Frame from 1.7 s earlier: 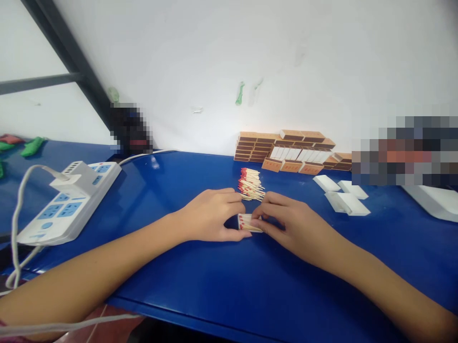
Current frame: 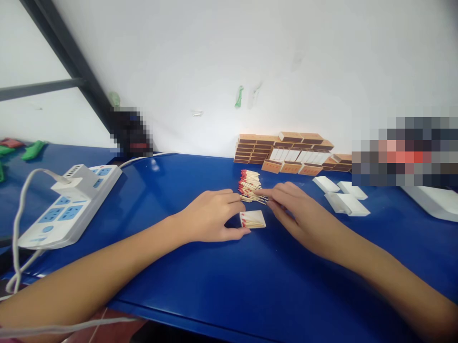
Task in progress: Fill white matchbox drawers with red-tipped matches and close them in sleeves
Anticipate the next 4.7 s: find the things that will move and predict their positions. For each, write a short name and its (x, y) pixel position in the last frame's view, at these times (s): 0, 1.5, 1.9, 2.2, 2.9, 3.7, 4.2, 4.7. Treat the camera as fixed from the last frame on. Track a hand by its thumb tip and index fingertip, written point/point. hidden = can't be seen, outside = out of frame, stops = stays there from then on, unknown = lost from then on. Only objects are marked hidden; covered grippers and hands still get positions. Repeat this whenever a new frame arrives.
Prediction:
few red-tipped matches: (257, 197) (252, 225) (255, 229) (255, 229) (255, 229) hidden hidden hidden
small bunch of red-tipped matches: hidden hidden (255, 197) (254, 196) (255, 200) (252, 216) stops
right hand: (269, 204)/(255, 200) (260, 214)/(263, 219) (267, 200)/(268, 201) (264, 195)/(268, 195) (264, 201)/(272, 207) (261, 215)/(266, 221) (265, 220)/(266, 225) (263, 220)/(261, 224)

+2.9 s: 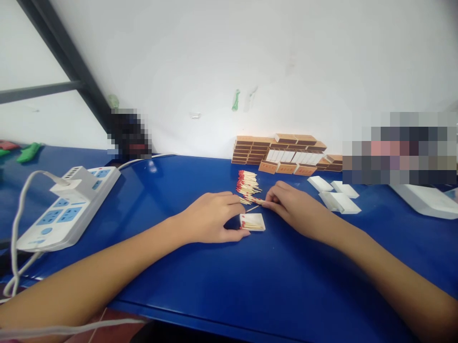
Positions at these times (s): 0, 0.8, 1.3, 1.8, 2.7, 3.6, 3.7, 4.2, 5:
small bunch of red-tipped matches: (253, 200) (250, 216) (251, 218) (250, 218) (250, 219) (250, 222) stops
right hand: (261, 201)/(269, 206) (259, 214)/(263, 220) (262, 219)/(263, 223) (260, 219)/(259, 222) (263, 217)/(267, 224) (252, 222)/(254, 228) (253, 221)/(255, 226) (251, 226)/(249, 233) (250, 224)/(252, 229)

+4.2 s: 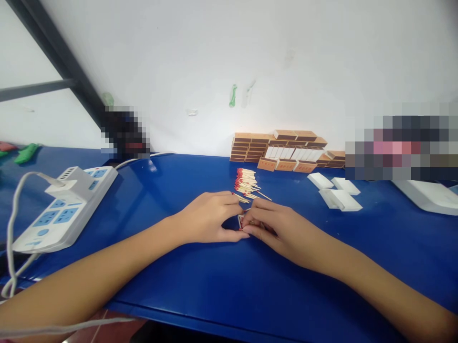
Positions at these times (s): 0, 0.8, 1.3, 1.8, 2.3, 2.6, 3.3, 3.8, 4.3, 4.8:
small bunch of red-tipped matches: hidden hidden (253, 198) (250, 203) (248, 198) (249, 199) (247, 214) stops
right hand: (249, 226)/(246, 233) (248, 223)/(250, 228) (267, 198)/(266, 200) (258, 207)/(261, 210) (258, 200)/(261, 200) (259, 198)/(261, 203) (257, 213)/(256, 211) (258, 217)/(261, 221) stops

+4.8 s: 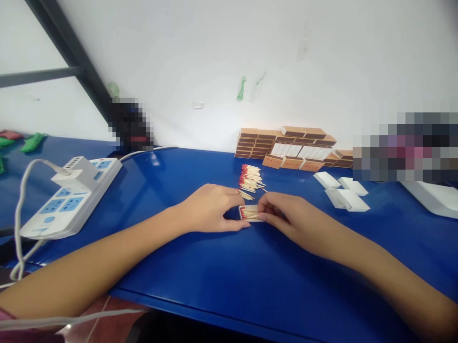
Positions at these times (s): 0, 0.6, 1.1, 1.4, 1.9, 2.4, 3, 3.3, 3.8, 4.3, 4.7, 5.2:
few red-tipped matches: hidden hidden hidden hidden (248, 195) (251, 197) (265, 198) (259, 199) (251, 210) (252, 215) (254, 207) hidden
right hand: (261, 213)/(264, 217) (259, 212)/(266, 218) (270, 193)/(273, 195) (274, 191)/(277, 196) (262, 200)/(264, 205) (255, 197)/(260, 202) (267, 198)/(274, 206) (265, 201)/(269, 206) (259, 211)/(261, 216) (255, 214)/(260, 220) (275, 193)/(280, 198) (332, 163)/(340, 167)

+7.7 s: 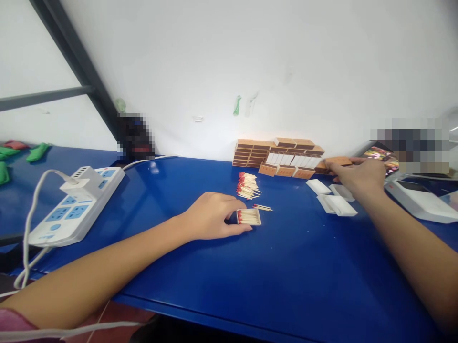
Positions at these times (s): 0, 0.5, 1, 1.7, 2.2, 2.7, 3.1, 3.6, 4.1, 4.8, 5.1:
white matchbox drawer: (248, 216) (247, 211) (244, 198) (244, 194) (245, 196) (240, 197) (239, 202) (238, 204) (238, 204) (247, 226) (247, 226)
orange-brown matchbox sleeve: (338, 161) (336, 163) (347, 145) (264, 190) (261, 195) (255, 194) (252, 201) (251, 203) (251, 204) (266, 235) (266, 235)
pair of red-tipped matches: (263, 208) (263, 208) (263, 208) (263, 208) (262, 209) (261, 210) (263, 212) (266, 215) (265, 221) (249, 213) (251, 211)
left hand: (251, 228)/(243, 217) (249, 221)/(242, 209) (246, 208)/(241, 194) (246, 204)/(241, 191) (251, 209)/(244, 191) (246, 205)/(238, 195) (243, 211)/(236, 198) (243, 212)/(236, 200) (242, 212)/(236, 202) (252, 227)/(250, 205) (251, 210)/(246, 213)
right hand: (327, 165)/(338, 165) (327, 165)/(339, 172) (350, 148)/(354, 154) (268, 188)/(271, 185) (266, 189)/(256, 188) (262, 209)/(271, 214) (265, 211)/(273, 218) (268, 212)/(274, 218) (266, 220)/(274, 227) (250, 214)/(248, 223) (252, 215)/(248, 218)

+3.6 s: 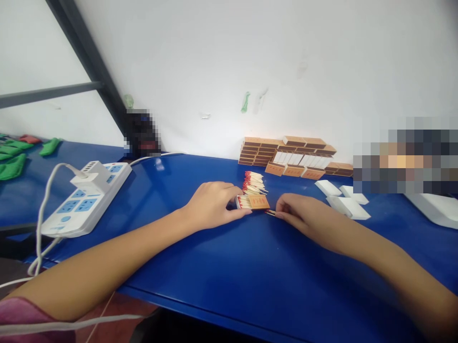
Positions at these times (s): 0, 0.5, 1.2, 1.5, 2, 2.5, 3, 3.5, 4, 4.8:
white matchbox drawer: (244, 202) (244, 202) (253, 224) stops
orange-brown matchbox sleeve: (258, 202) (258, 202) (272, 235) stops
pair of red-tipped matches: (273, 214) (272, 221) (256, 212) (258, 210) (254, 214) (255, 220) (254, 220) (249, 219) (255, 221) (255, 221)
left hand: (250, 211)/(242, 199) (249, 210)/(242, 200) (260, 226)/(257, 203) (259, 209)/(253, 212) (253, 207)/(244, 211) (256, 214)/(243, 218) (252, 225)/(237, 220) (238, 223)/(235, 223) (247, 221)/(248, 223) (249, 225)/(246, 224)
right hand: (276, 212)/(282, 218) (274, 219)/(281, 227) (258, 212)/(255, 222) (259, 213)/(255, 217) (265, 205)/(261, 210) (273, 201)/(272, 208) (277, 201)/(274, 209) (277, 201)/(276, 209) (277, 203)/(276, 211) (274, 208)/(274, 216)

